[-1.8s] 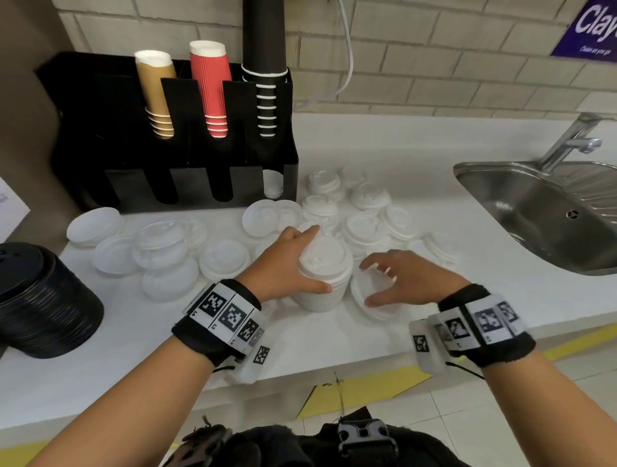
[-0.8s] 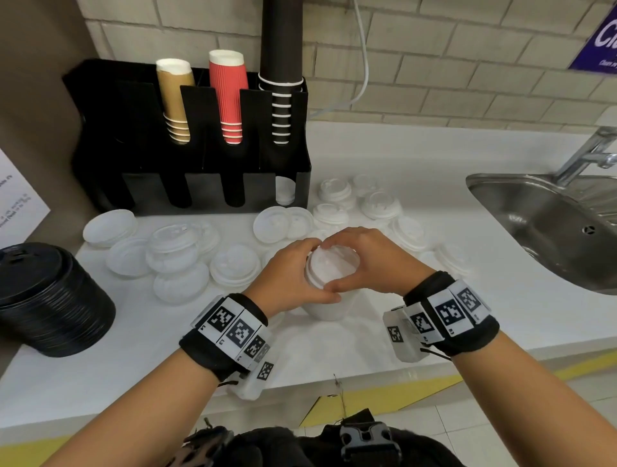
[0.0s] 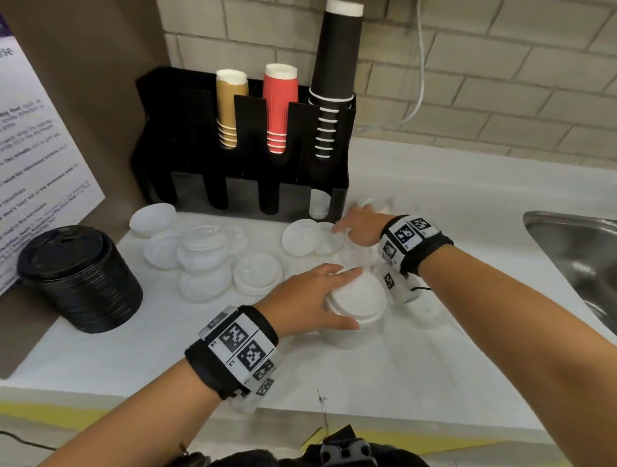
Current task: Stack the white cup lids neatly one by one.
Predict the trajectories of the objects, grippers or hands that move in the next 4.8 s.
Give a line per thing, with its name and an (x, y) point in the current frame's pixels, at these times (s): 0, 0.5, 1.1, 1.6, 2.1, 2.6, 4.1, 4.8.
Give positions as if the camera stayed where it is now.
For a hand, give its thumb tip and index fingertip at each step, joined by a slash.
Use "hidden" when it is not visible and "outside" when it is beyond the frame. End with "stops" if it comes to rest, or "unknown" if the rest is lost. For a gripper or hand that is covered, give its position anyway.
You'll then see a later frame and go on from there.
white cup lid: (360, 238) (360, 238) (351, 240) (371, 222) (366, 290) (359, 298) hidden hidden
white cup lid: (406, 269) (406, 269) (406, 269) (406, 269) hidden hidden (374, 264) (354, 285)
small white cup lid: (328, 238) (305, 237) stops
left hand: (358, 324)/(362, 265) (358, 324)/(361, 265) (358, 324)/(361, 266) (361, 324)/(354, 255) (361, 326)/(339, 234) (363, 333)/(355, 250) (356, 321)/(329, 213) (353, 320)/(337, 216)
right hand: (358, 231)/(330, 230) (377, 243)/(371, 248) (350, 261)/(344, 231) (368, 214)/(369, 222) (369, 304)/(358, 256) (356, 317)/(346, 262) (376, 274)/(371, 238) (345, 311)/(345, 257)

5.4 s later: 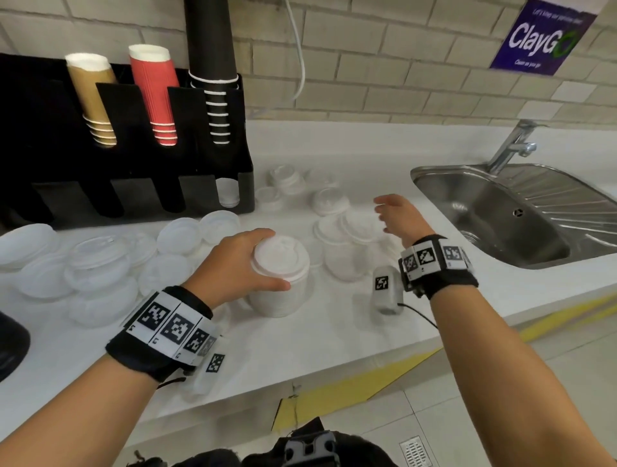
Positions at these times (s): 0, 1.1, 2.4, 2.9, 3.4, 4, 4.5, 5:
white cup lid: (334, 229) (313, 204) (278, 250) hidden hidden hidden hidden hidden
white cup lid: (330, 200) (330, 200) (330, 200) (330, 200) (317, 211) (299, 226) (289, 249) (282, 251)
left hand: (288, 285)/(276, 234) (287, 285)/(275, 233) (295, 280)/(275, 229) (294, 282)/(277, 236) (294, 283)/(275, 234) (294, 281)/(275, 229) (298, 285)/(262, 215) (298, 289)/(273, 229)
right hand: (381, 209)/(372, 202) (307, 214)/(320, 187) (288, 239)/(287, 213) (336, 228)/(352, 203) (317, 210)/(325, 192) (300, 229)/(297, 208) (281, 264)/(283, 224) (272, 273)/(275, 220)

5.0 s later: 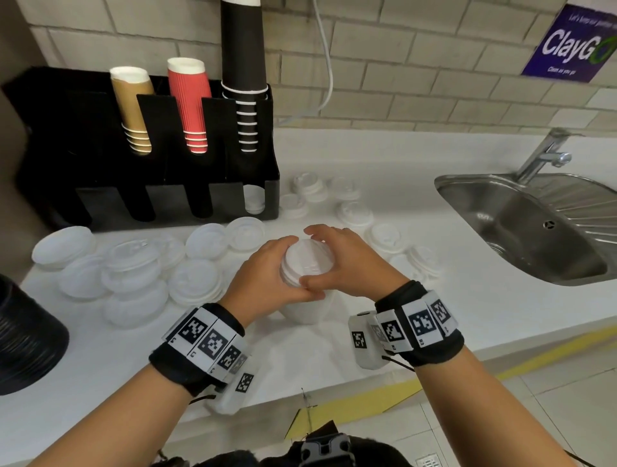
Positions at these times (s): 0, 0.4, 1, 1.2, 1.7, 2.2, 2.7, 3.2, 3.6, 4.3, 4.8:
stack of white cup lids: (306, 289) (311, 280) (310, 280) (311, 281) (308, 288) (311, 272) (312, 268) (311, 268) (312, 267) (309, 275) (309, 276)
white cup lid: (387, 237) (385, 243) (349, 219) (333, 239) (311, 259) hidden hidden hidden hidden hidden hidden
white cup lid: (355, 214) (355, 214) (355, 214) (355, 214) (355, 214) (351, 216) (349, 218) (348, 220) (348, 224) (312, 245) (311, 246)
left hand: (326, 299)/(301, 238) (323, 293)/(305, 245) (321, 294)/(303, 241) (322, 293)/(302, 236) (323, 293)/(276, 205) (323, 284)/(303, 227) (320, 279)/(307, 223) (320, 280)/(308, 224) (322, 281)/(299, 230) (322, 278)/(273, 195) (328, 277)/(302, 224)
right hand: (300, 282)/(303, 229) (374, 236)/(392, 220) (348, 230)/(346, 197) (338, 251)/(328, 215) (310, 279)/(292, 243) (324, 215)/(327, 207) (343, 225)/(362, 215) (344, 235)/(349, 203) (340, 228)/(349, 206) (315, 264)/(293, 228) (313, 274)/(292, 233)

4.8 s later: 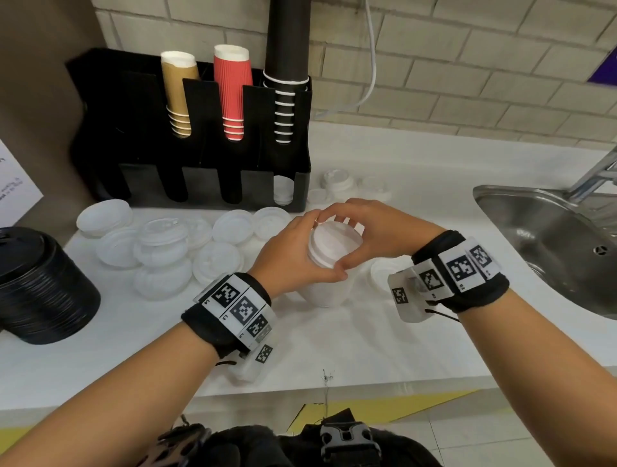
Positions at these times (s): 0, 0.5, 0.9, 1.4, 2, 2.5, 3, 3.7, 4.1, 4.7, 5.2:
stack of white cup lids: (330, 272) (336, 263) (336, 262) (337, 262) (337, 260) (336, 261) (331, 268) (331, 267) (340, 259) stops
white cup lid: (338, 183) (338, 183) (338, 183) (338, 183) (340, 188) (355, 160) (344, 234) (338, 237) hidden hidden hidden
white cup lid: (375, 188) (375, 188) (375, 188) (375, 188) (375, 188) (375, 188) (375, 188) (375, 188) (375, 188) (378, 203) (374, 174)
left hand: (349, 275)/(329, 219) (347, 277)/(328, 229) (347, 277)/(328, 229) (349, 278)/(330, 229) (348, 277)/(329, 228) (347, 277)/(330, 228) (349, 273)/(315, 201) (351, 277)/(334, 218) (354, 269)/(341, 221) (350, 267)/(350, 212) (352, 261)/(343, 208)
right hand: (334, 270)/(317, 227) (353, 179)/(350, 171) (331, 191)/(326, 170) (329, 185)/(328, 172) (334, 200)/(328, 176) (345, 153)/(338, 144) (343, 246)/(337, 214) (328, 259)/(324, 220) (377, 170)/(376, 169) (360, 203)/(376, 188) (364, 170)/(361, 159)

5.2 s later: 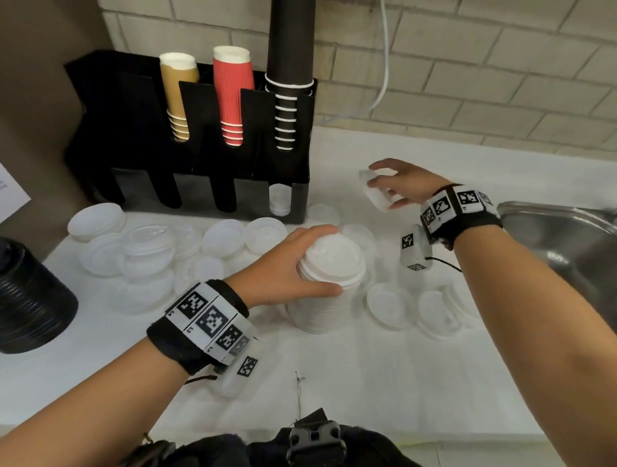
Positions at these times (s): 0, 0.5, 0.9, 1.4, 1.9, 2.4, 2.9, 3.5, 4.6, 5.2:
stack of white cup lids: (328, 281) (326, 291) (325, 293) (326, 284) (327, 284) (326, 284) (322, 290) (320, 286) (321, 279) (142, 159)
white cup lid: (377, 189) (350, 248) (331, 259) hidden hidden hidden hidden hidden hidden hidden
white cup lid: (439, 312) (436, 312) (434, 312) (431, 312) (421, 274) (381, 241) (329, 261) hidden hidden hidden
large white lid: (142, 292) (142, 292) (142, 292) (142, 292) (142, 292) (142, 292) (142, 292) (142, 292) (142, 292) (168, 291)
left hand: (340, 289)/(336, 226) (345, 294)/(331, 238) (346, 299)/(327, 234) (340, 293)/(332, 231) (340, 293)/(332, 234) (338, 295)/(322, 234) (343, 293)/(321, 234) (322, 247)/(322, 233) (329, 246)/(332, 267) (103, 132)/(150, 146)
right hand: (367, 183)/(366, 170) (346, 259)/(340, 224) (324, 279)/(319, 233) (435, 341)/(421, 284) (418, 305)/(417, 243) (377, 257)/(384, 209) (329, 285)/(323, 227) (343, 238)/(342, 220) (329, 261)/(337, 258) (183, 173)/(217, 152)

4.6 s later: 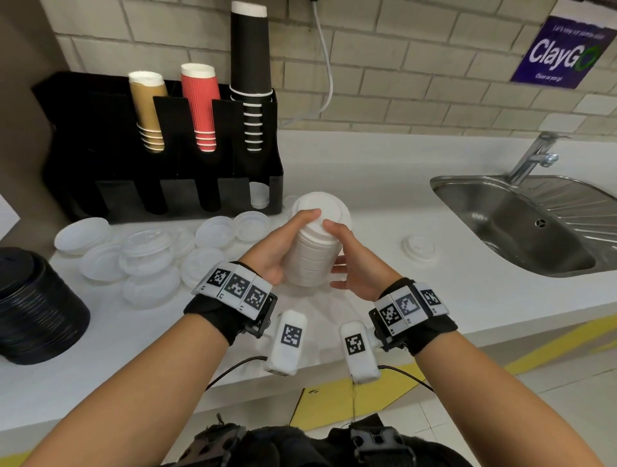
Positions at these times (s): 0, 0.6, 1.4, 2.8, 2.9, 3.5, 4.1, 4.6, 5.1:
stack of white cup lids: (315, 241) (163, 158) (39, 126) outside outside (27, 132) (56, 140) (78, 161) (74, 224)
large white lid: (82, 235) (82, 235) (82, 235) (86, 218) (86, 217) hidden hidden hidden hidden
large white lid: (150, 288) (174, 284) (204, 279) hidden hidden hidden (351, 261) stops
left hand: (318, 212)/(323, 228) (144, 135)/(160, 149) outside/(37, 118) outside outside outside/(28, 124) (9, 103)/(53, 132) (27, 116)/(6, 125) (31, 171)/(37, 194)
right hand: (322, 221)/(322, 227) (203, 164)/(213, 151) (258, 299)/(197, 301) (84, 259)/(77, 246) (85, 232)/(80, 216) (142, 298)/(114, 255) (186, 229)/(157, 174) (113, 204)/(102, 169) (83, 251)/(105, 222)

